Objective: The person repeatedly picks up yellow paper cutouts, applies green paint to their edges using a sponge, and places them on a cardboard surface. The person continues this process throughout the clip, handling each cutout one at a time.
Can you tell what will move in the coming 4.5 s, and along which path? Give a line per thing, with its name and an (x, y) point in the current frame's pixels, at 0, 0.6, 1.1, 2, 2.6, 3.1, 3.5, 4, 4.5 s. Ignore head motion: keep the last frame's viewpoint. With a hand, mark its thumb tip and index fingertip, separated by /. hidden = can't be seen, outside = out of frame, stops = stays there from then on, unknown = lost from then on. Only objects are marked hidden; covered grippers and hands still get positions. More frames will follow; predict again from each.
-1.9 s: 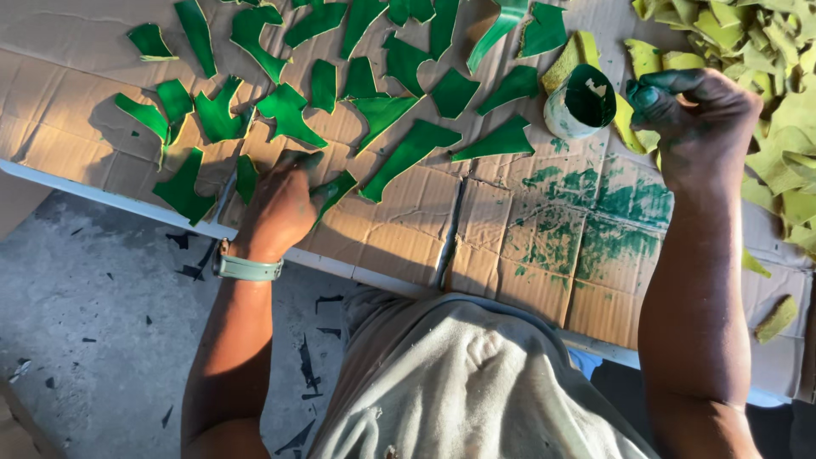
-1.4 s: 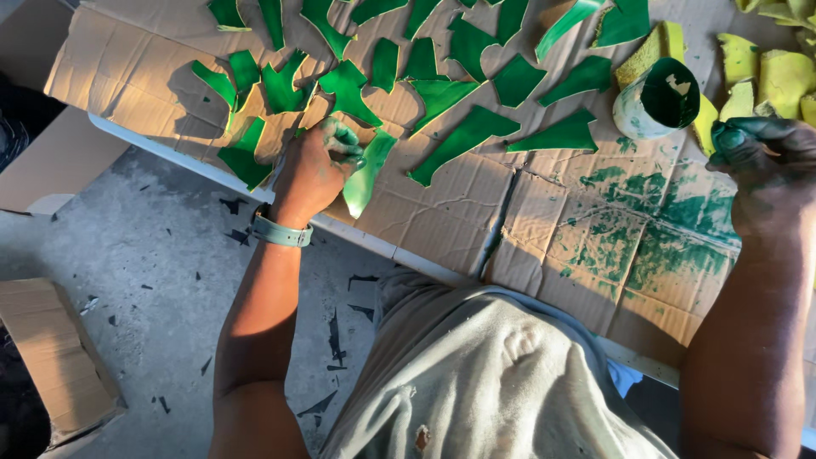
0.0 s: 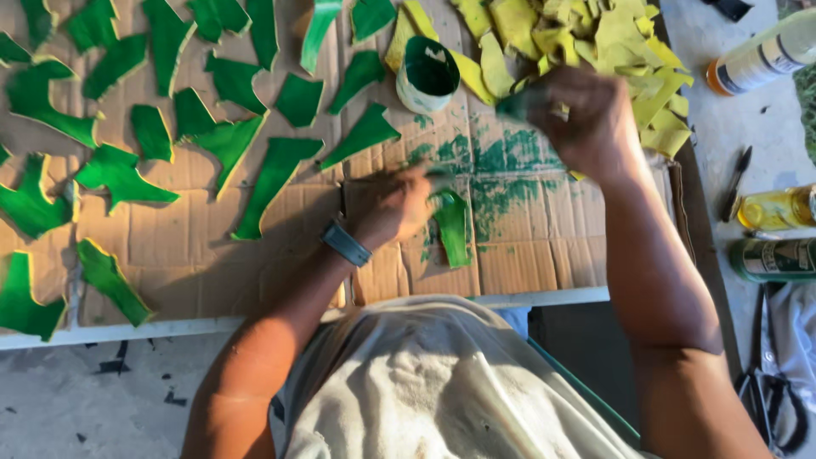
small paint-soaked green sponge: (513, 106) (470, 181) (446, 178) (440, 178) (469, 206) (463, 250) (453, 158) (538, 167) (476, 232)
tapered green cutout with pointed tip: (451, 227) (453, 219) (455, 221) (455, 220) (454, 210) (454, 202) (459, 206) (460, 208) (464, 214)
left hand: (437, 203)/(441, 177) (419, 185)/(428, 168) (418, 182)/(427, 160) (408, 186)/(420, 157) (415, 191)/(426, 164) (423, 193)/(429, 160) (405, 181)/(421, 160) (442, 249)/(435, 223) (444, 269)/(446, 268)
right hand: (517, 113)/(513, 98) (480, 199)/(476, 191) (457, 191)/(450, 184) (453, 188)/(451, 183) (469, 205)/(467, 202) (476, 254)/(467, 248) (461, 168)/(457, 162) (540, 168)/(542, 162) (494, 229)/(488, 222)

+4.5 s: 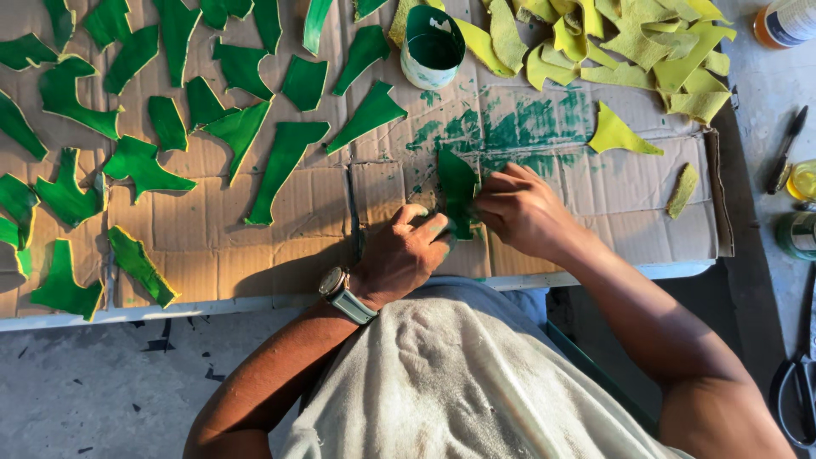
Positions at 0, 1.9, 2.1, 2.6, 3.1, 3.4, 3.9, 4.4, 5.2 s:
small paint-soaked green sponge: (469, 208) (519, 159) (522, 154) (434, 40) (550, 40) (497, 167) (453, 191) (466, 175) (494, 157)
tapered green cutout with pointed tip: (456, 190) (217, 245) stops
narrow green cutout strip: (141, 265) (130, 282) (133, 269) (135, 276) (462, 175) (479, 165) (482, 159) (454, 189) (471, 175)
left hand: (437, 246)/(440, 245) (172, 310)/(156, 303) (119, 325)/(109, 317) (156, 322)/(145, 317) (416, 208)/(423, 198) (417, 191)/(428, 163) (404, 184)/(422, 152) (407, 187)/(423, 149) (406, 180)/(419, 150)
right hand: (488, 203)/(481, 197) (535, 157)/(536, 149) (524, 156)/(526, 147) (434, 41)/(429, 43) (555, 51)/(556, 33) (504, 176)/(498, 167) (462, 199)/(462, 190) (482, 179)/(482, 174) (487, 177)/(484, 168)

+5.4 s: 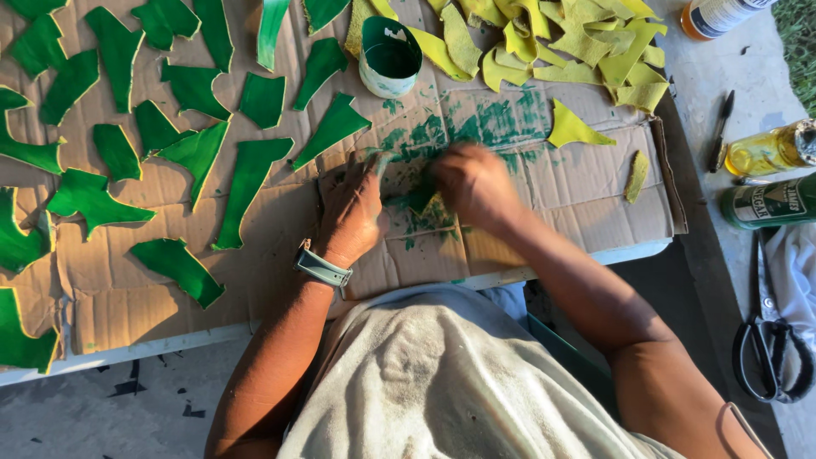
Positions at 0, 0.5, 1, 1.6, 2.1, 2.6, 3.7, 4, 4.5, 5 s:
small paint-soaked green sponge: (430, 175) (444, 171) (468, 134) (522, 122) (431, 175) (462, 132) (495, 102) (493, 110) (448, 36) (474, 77)
narrow green cutout strip: (422, 193) (428, 190) (440, 170) (447, 169) (426, 178) (437, 169) (159, 263) (117, 297) (131, 282) (131, 282)
left hand: (370, 193)/(380, 157) (372, 200)/(382, 158) (373, 203)/(378, 162) (381, 203)/(388, 166) (400, 215)/(398, 187) (393, 210)/(396, 174) (167, 334)/(130, 339) (140, 341)/(110, 353) (31, 361)/(20, 363) (9, 370)/outside
right hand: (446, 185)/(444, 180) (457, 173)/(458, 168) (466, 146)/(463, 140) (511, 129)/(509, 120) (461, 176)/(449, 172) (472, 152)/(463, 146) (511, 118)/(508, 109) (501, 121)/(502, 113) (475, 45)/(472, 25) (483, 79)/(483, 62)

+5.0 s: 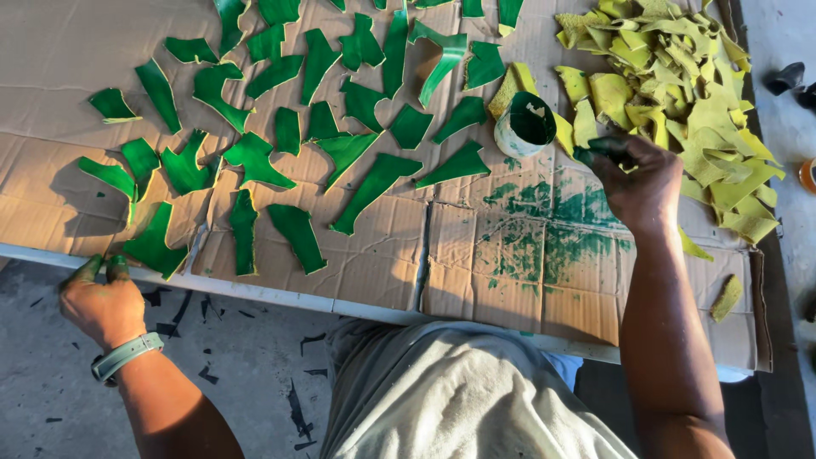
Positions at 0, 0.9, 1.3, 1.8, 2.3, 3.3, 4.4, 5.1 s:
small paint-soaked green sponge: (584, 154) (561, 168) (562, 164) (563, 166) (577, 176) (575, 132) (601, 104) (626, 143)
flared wedge-shaped green cutout: (509, 13) (509, 13) (509, 13) (509, 13) (509, 13) outside (609, 169) (547, 208)
left hand: (115, 268)/(102, 262) (122, 266)/(96, 251) (125, 264)/(111, 250) (126, 253)/(106, 246) (110, 265)/(118, 251) (494, 19)/(506, 2) (481, 218)/(516, 208) (506, 252)/(510, 244)
right hand: (591, 158)/(595, 144) (570, 173)/(573, 166) (570, 170)/(576, 166) (573, 171)/(579, 168) (588, 182)/(592, 170) (574, 141)/(579, 128) (606, 106)/(608, 99) (625, 154)/(631, 145)

